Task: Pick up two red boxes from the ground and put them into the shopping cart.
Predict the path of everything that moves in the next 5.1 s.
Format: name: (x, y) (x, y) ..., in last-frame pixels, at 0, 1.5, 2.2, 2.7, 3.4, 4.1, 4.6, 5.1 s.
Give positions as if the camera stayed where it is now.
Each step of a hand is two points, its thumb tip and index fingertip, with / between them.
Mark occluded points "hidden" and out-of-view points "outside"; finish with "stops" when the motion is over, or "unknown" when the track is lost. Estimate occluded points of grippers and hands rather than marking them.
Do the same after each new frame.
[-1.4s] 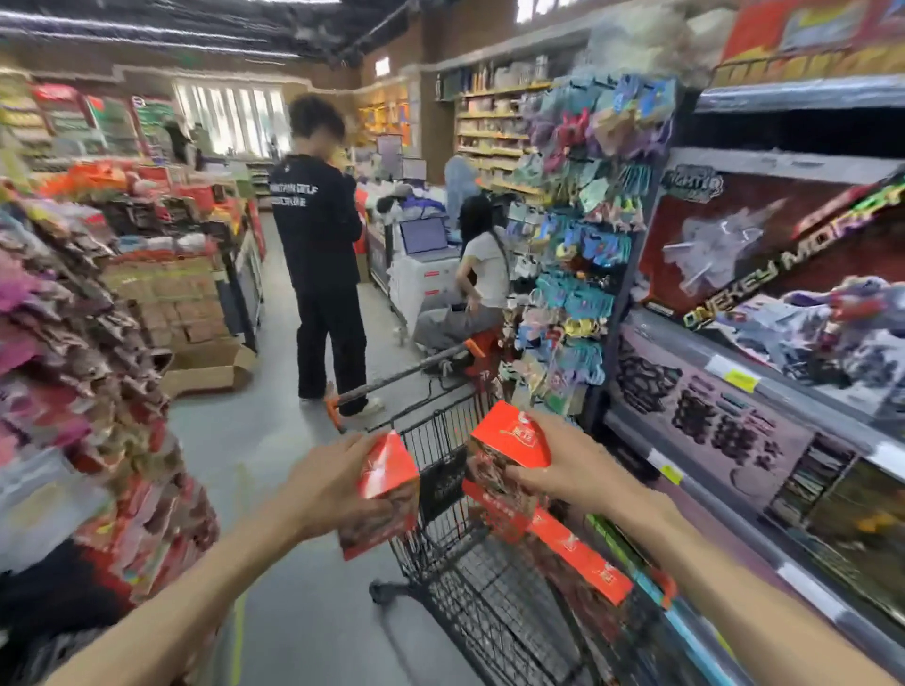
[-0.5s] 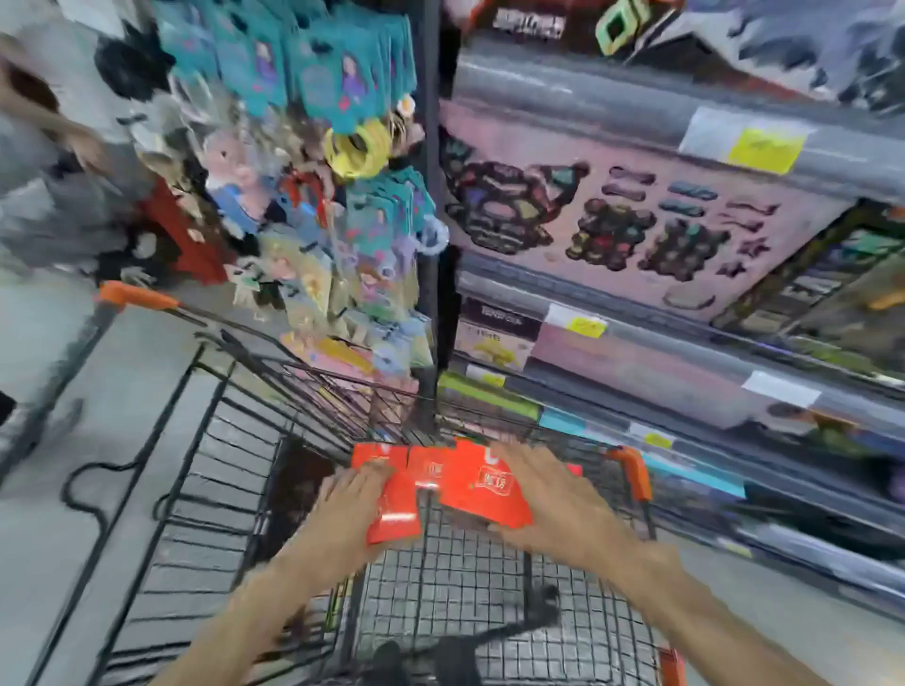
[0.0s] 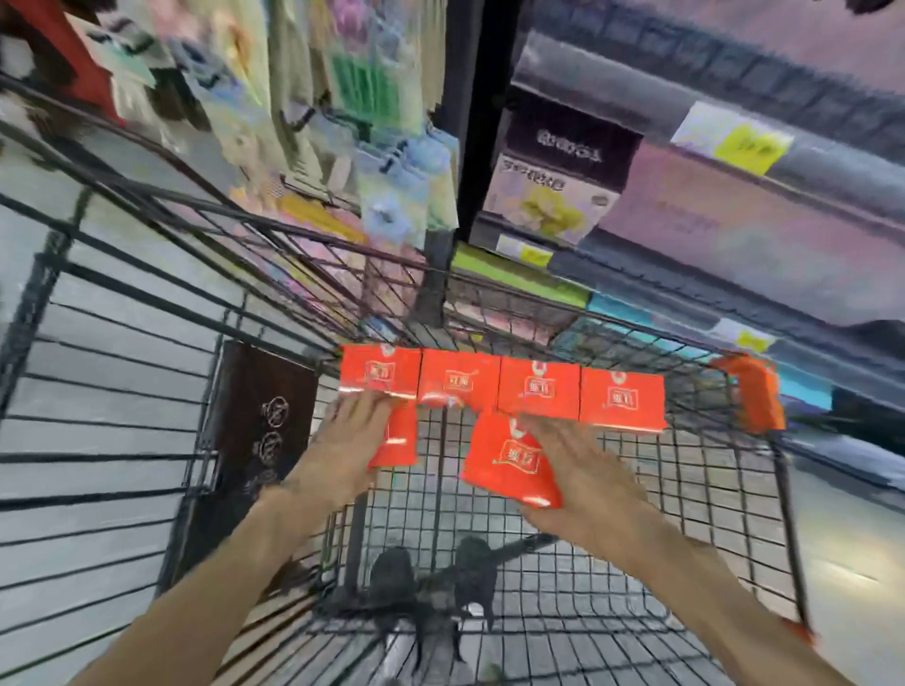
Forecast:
red box: (513, 460) (463, 437) stops
left hand: (369, 476)/(390, 404) (425, 453)/(434, 384) unknown

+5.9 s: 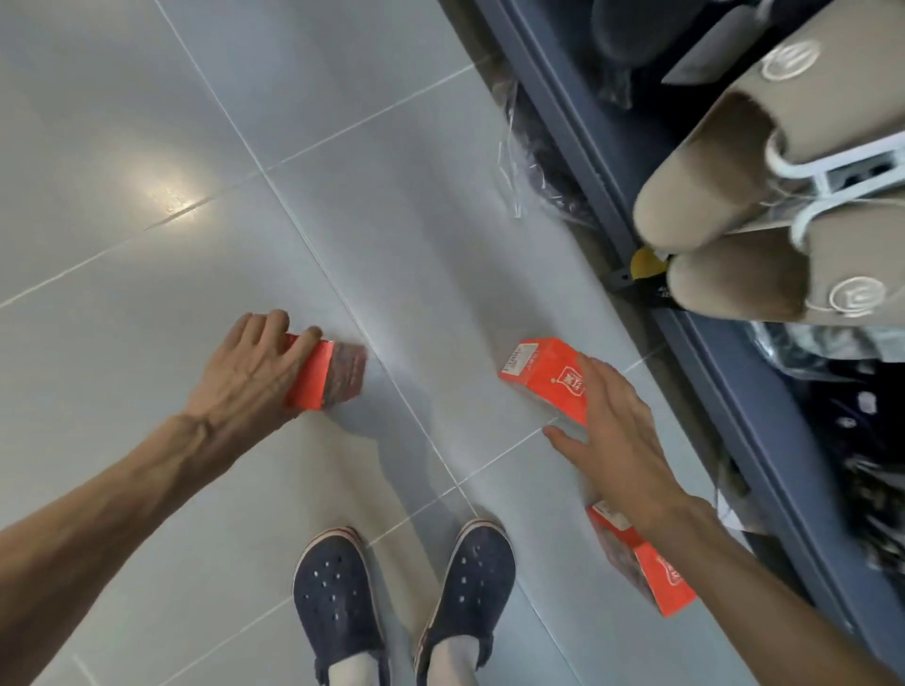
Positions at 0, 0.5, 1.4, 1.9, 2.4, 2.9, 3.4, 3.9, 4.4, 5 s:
red box: (324, 373) (281, 441) hidden hidden hidden hidden hidden hidden hidden hidden
left hand: (287, 405)/(304, 337) (280, 486)/(259, 406) unknown
right hand: (545, 426)/(585, 357) (535, 407)/(559, 340) unknown

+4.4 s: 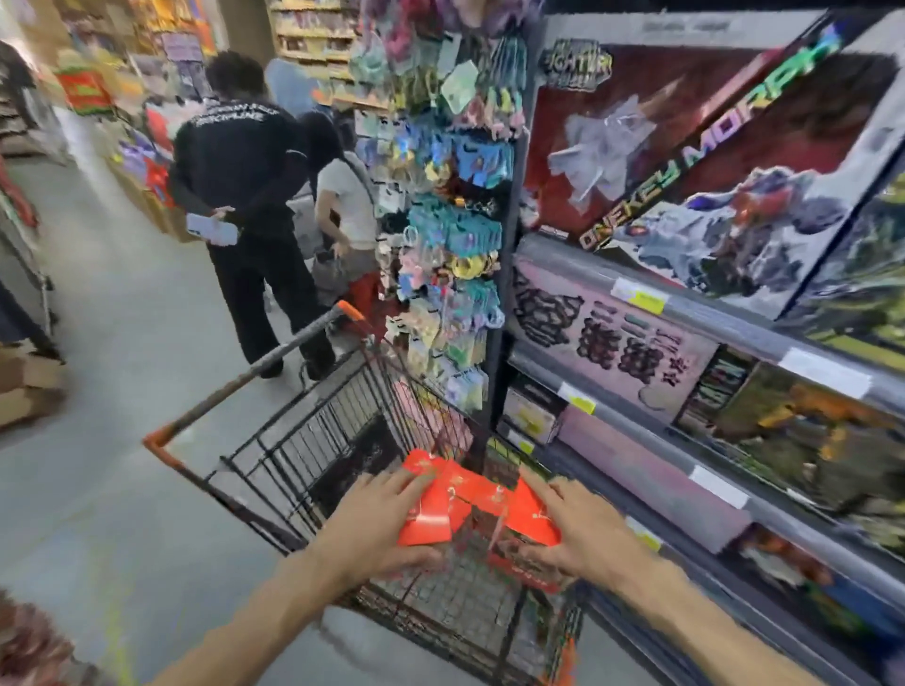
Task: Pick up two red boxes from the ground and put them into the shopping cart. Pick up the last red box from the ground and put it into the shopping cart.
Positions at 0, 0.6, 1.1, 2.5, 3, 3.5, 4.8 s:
red box: (428, 521) (487, 514) (504, 524) (483, 521) (475, 483) hidden hidden
red box: (529, 529) (529, 515) (528, 544) (513, 533) (513, 501) hidden hidden
left hand: (449, 557)/(433, 466) (480, 548)/(493, 502) (498, 553)/(517, 509) (467, 535)/(481, 506) (556, 485)/(581, 457) outside unknown
right hand: (519, 547)/(526, 460) (515, 537)/(544, 496) (515, 568)/(547, 531) (499, 561)/(519, 521) (587, 509)/(625, 493) outside unknown

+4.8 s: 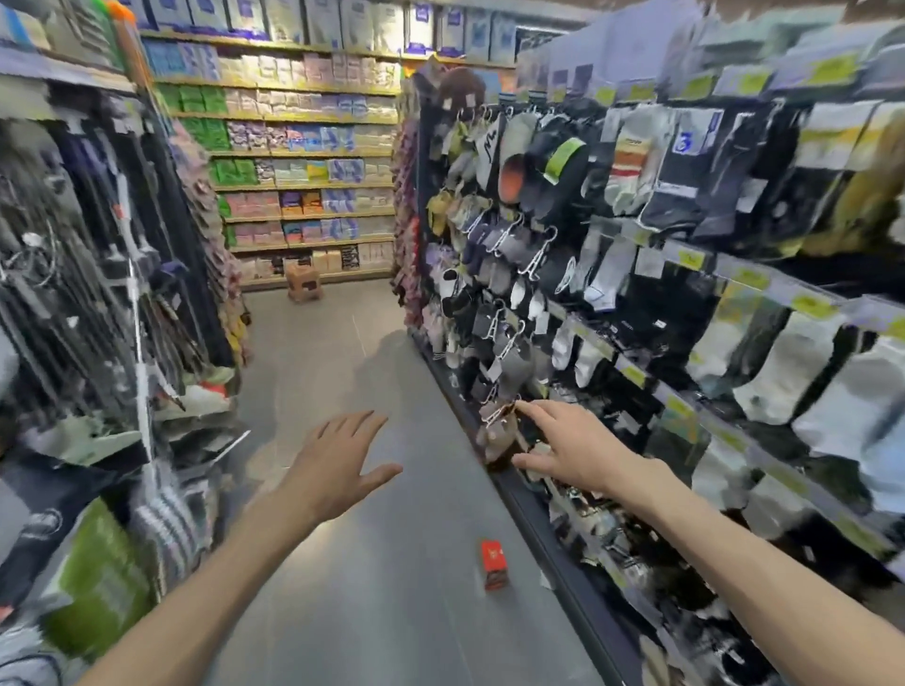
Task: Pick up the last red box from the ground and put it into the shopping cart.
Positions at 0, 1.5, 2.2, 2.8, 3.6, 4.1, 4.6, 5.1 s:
red box: (493, 563) (493, 563) (482, 529) (460, 362) (353, 286) (239, 393) hidden hidden
left hand: (400, 462)/(384, 411) (438, 479)/(436, 467) (424, 497)/(422, 487) (406, 357)/(402, 350) (307, 306)/(278, 290) (225, 478)/(121, 502) unknown
right hand: (512, 457)/(519, 404) (478, 521)/(496, 510) (468, 516)/(491, 509) (454, 365)/(465, 341) (354, 288)/(335, 267) (271, 382)/(171, 378) unknown

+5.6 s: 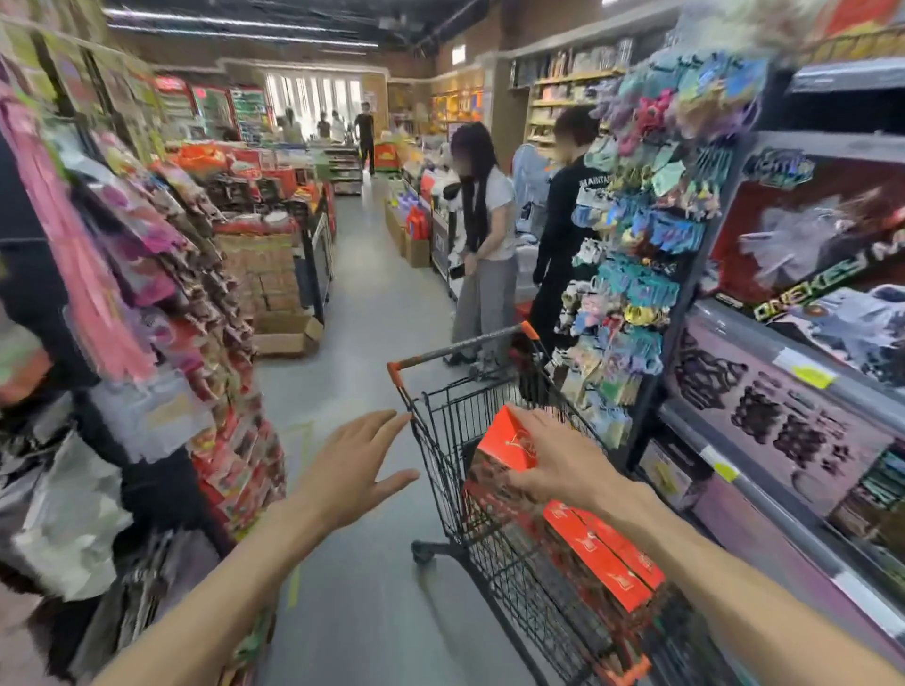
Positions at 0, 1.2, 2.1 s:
red box: (505, 455) (508, 462) (505, 494)
left hand: (419, 466)/(409, 410) (502, 414)/(513, 401) (496, 430)/(510, 420)
right hand: (501, 472)/(508, 395) (500, 476)/(517, 446) (497, 510)/(514, 489)

